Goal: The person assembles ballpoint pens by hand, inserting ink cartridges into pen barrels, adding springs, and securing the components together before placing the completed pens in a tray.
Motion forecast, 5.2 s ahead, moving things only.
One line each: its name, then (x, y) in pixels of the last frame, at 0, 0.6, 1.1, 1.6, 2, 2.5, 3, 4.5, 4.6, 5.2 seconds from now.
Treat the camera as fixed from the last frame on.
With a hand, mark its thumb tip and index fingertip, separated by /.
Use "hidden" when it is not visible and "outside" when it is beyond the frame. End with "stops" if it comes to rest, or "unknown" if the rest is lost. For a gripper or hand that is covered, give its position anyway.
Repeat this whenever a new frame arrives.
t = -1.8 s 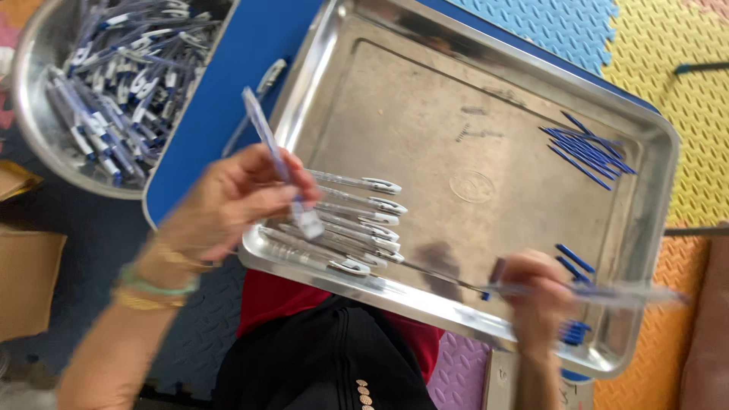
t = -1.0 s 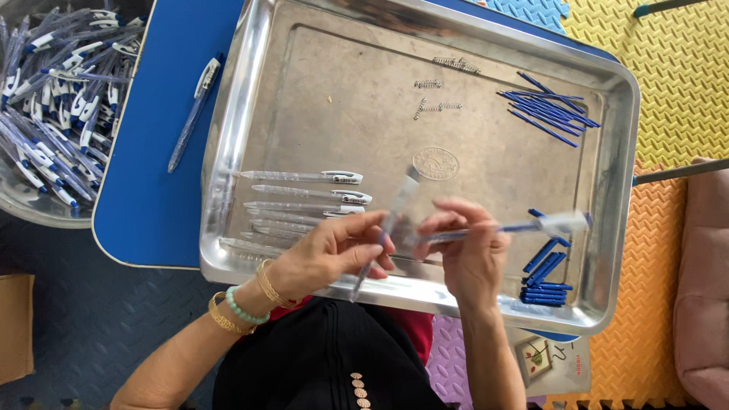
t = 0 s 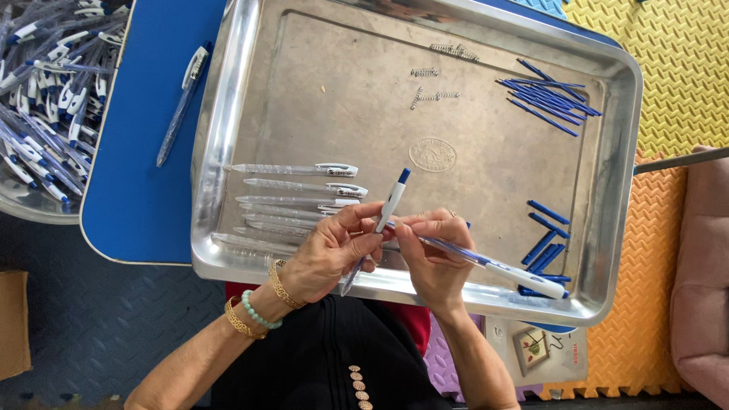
blue and white ballpoint pen: (478, 260) (479, 185) (592, 139) (524, 230) (456, 194) (567, 142) (590, 119) (639, 159) (632, 162) (503, 208)
clear pen with white clip: (376, 231) (379, 246) (383, 258) (384, 256) (389, 242) (394, 226) (368, 210) (298, 207) stops
clear pen with white clip: (183, 105) (183, 105) (183, 105) (183, 105) (183, 105) (183, 105) (183, 105) (176, 98) (166, 82) (382, 208)
short blue pen plunger: hidden hidden (514, 179) (517, 225) (519, 257) stops
thin blue ink refill: hidden hidden hidden hidden hidden (475, 184) (514, 137) hidden hidden hidden
left hand: (381, 236)/(390, 205) (381, 245)/(398, 216) (381, 258)/(399, 231) (377, 252)/(396, 229) (408, 229)/(405, 225) (364, 219)/(389, 202) (349, 208)/(373, 191) (181, 96)/(178, 76) (169, 88)/(168, 73) (380, 209)/(403, 176)
right hand: (393, 227)/(407, 231) (432, 193)/(419, 182) (549, 159)/(529, 170) (497, 228)/(492, 220) (427, 201)/(405, 206) (528, 161)/(519, 180) (555, 125)/(545, 143) (644, 140)/(595, 158) (601, 146)/(576, 169) (421, 201)/(437, 192)

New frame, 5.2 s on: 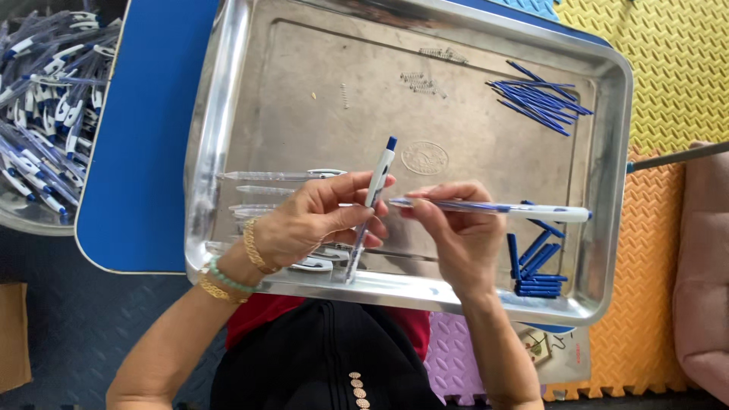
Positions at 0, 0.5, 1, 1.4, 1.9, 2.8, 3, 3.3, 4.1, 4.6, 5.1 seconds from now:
blue and white ballpoint pen: (492, 208) (490, 226) (489, 238) (417, 313) (532, 199) (465, 166) (481, 156) (577, 144) (451, 188) (579, 135) (502, 120)
clear pen with white clip: (370, 211) (376, 222) (378, 222) (377, 229) (374, 242) (387, 252) (384, 250) (362, 268) (369, 177) (351, 176) (388, 134)
short blue pen plunger: hidden hidden hidden hidden hidden hidden (435, 207) (516, 198) (482, 242) (465, 263) (465, 263)
thin blue ink refill: hidden hidden hidden hidden hidden hidden hidden hidden hidden (505, 141) (527, 130)
left hand: (370, 212)/(392, 179) (378, 223)/(402, 190) (382, 228)/(397, 189) (383, 228)/(397, 196) (376, 237)/(401, 215) (388, 253)/(414, 231) (387, 260)/(410, 228) (371, 263)/(392, 233) (413, 205)/(417, 206) (351, 180)/(371, 165) (408, 163)/(393, 154)
right hand: (411, 203)/(427, 194) (409, 208)/(426, 205) (400, 213)/(416, 214) (408, 225)/(402, 228) (493, 185)/(439, 188) (431, 189)/(422, 201) (451, 179)/(445, 196) (547, 160)/(527, 188) (439, 185)/(421, 195) (538, 143)/(529, 148) (481, 137)/(454, 137)

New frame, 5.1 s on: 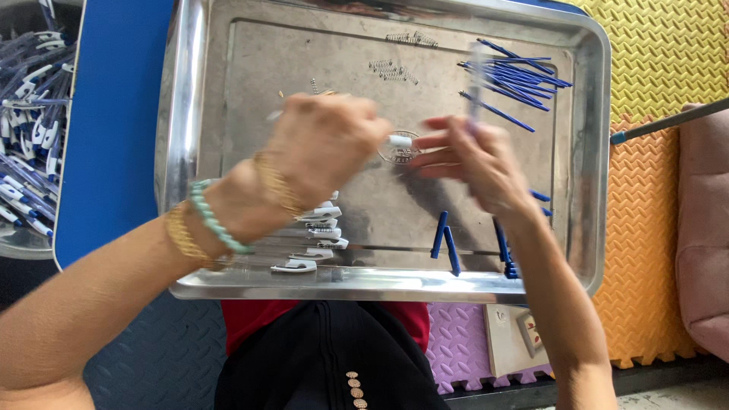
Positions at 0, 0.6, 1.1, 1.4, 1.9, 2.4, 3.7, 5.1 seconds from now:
blue and white ballpoint pen: (474, 102) (420, 115) (507, 89) (500, 90) (497, 84) (582, 111) (557, 132) (425, 220)
clear pen with white clip: (347, 129) (367, 101) (276, 156) (243, 165) stops
clear pen with white clip: hidden hidden hidden hidden hidden hidden (131, 194) (327, 212)
thin blue ink refill: (499, 112) (499, 112) (485, 107) (475, 110) (479, 103) (497, 97) stops
left hand: (382, 155)/(365, 147) (403, 123)/(380, 133) (283, 159)/(292, 149) (358, 141)/(365, 123) (424, 69)/(416, 82) (52, 71)/(49, 49) (130, 215)/(129, 185) (316, 207)/(340, 185)
right hand: (453, 122)/(429, 124) (404, 124)/(393, 137) (481, 114)/(486, 103) (486, 115)/(488, 108) (495, 102)/(502, 106) (550, 111)/(535, 129) (525, 132)/(510, 148) (348, 211)/(363, 205)

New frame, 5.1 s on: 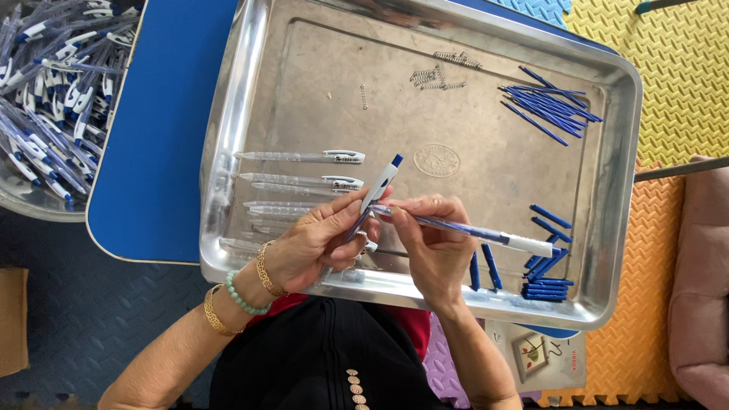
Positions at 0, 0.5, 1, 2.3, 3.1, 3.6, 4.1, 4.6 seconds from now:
blue and white ballpoint pen: (467, 230) (470, 251) (506, 179) (487, 176) (583, 138) (564, 137) (603, 123) (634, 181)
clear pen with white clip: (367, 211) (369, 218) (382, 237) hidden (358, 149) (323, 159) (336, 147) (336, 147)
short blue pen plunger: hidden hidden (425, 193) hidden (532, 262) stops
thin blue ink refill: hidden hidden hidden hidden (573, 146) (574, 149) (600, 134) (570, 143)
left hand: (358, 204)/(382, 186) (365, 217)/(379, 189) (379, 229)/(399, 209) (444, 208)/(448, 209) (362, 156)/(363, 147) (333, 154)/(338, 141) (447, 126)/(415, 131) (164, 76)/(165, 46)
right hand: (392, 212)/(407, 208) (390, 220)/(405, 220) (444, 184)/(424, 183) (460, 190)/(433, 191) (550, 140)/(542, 150) (529, 144)/(522, 164) (561, 133)/(550, 150) (632, 191)/(646, 180)

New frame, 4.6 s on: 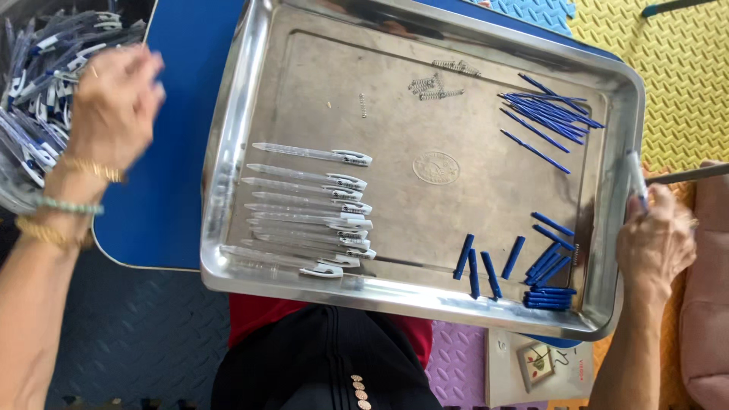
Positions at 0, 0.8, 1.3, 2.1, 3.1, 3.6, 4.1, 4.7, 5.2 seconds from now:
blue and white ballpoint pen: (639, 188) (682, 206) (664, 205) (545, 252) (475, 260) (538, 239) (538, 162) (580, 230) (496, 172)
clear pen with white clip: hidden (252, 138) (204, 138) (341, 195) (374, 230) (371, 234) (385, 236) (380, 217) (403, 139)
steel tray: (423, 162) (479, 169) (459, 168) (439, 164) stops
short blue pen plunger: hidden hidden hidden hidden hidden hidden (458, 200) (503, 259) (503, 259)
left hand: (169, 87)/(170, 58) (272, 168)/(273, 130) (220, 158)/(220, 128) (345, 199)/(356, 171) (388, 230)/(394, 202) (386, 236)/(396, 212) (396, 243)/(412, 219) (390, 222)/(409, 204) (431, 181)/(438, 183)
right hand: (636, 198)/(651, 187) (671, 215)/(682, 204) (656, 212)/(666, 197) (471, 224)/(467, 220) (395, 223)/(403, 216) (436, 206)/(426, 215) (502, 173)/(480, 196) (540, 218)/(532, 214) (458, 185)/(445, 187)

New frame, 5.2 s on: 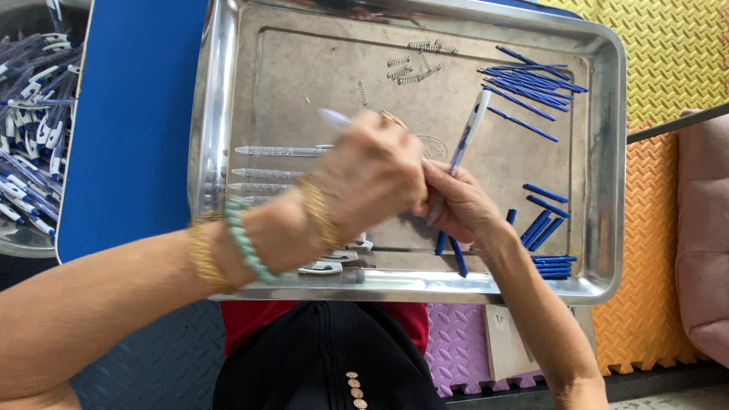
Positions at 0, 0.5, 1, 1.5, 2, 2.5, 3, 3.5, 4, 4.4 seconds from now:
blue and white ballpoint pen: (461, 150) (565, 110) (465, 125) (457, 98) (427, 100) (488, 145) (514, 144) (516, 137) (504, 136) (497, 141)
clear pen with white clip: (359, 129) (319, 157) (365, 136) (308, 147) (290, 158) stops
bunch of pens: hidden hidden hidden hidden hidden outside (26, 185) (29, 201) outside outside
left hand: (390, 168)/(399, 169) (339, 169)/(356, 155) (391, 149)/(392, 156) (332, 146)/(329, 150) (117, 108)/(130, 88) (122, 185)/(50, 167) (60, 179)/(18, 211) (66, 196)/(49, 214) (33, 207)/(26, 213) outside
right hand: (426, 168)/(412, 172) (523, 127)/(516, 136) (439, 129)/(401, 138) (420, 128)/(411, 131) (414, 116)/(412, 106) (450, 137)/(443, 134) (469, 126)/(462, 125) (470, 131)/(463, 130) (459, 134)/(454, 132) (451, 140)/(444, 137)

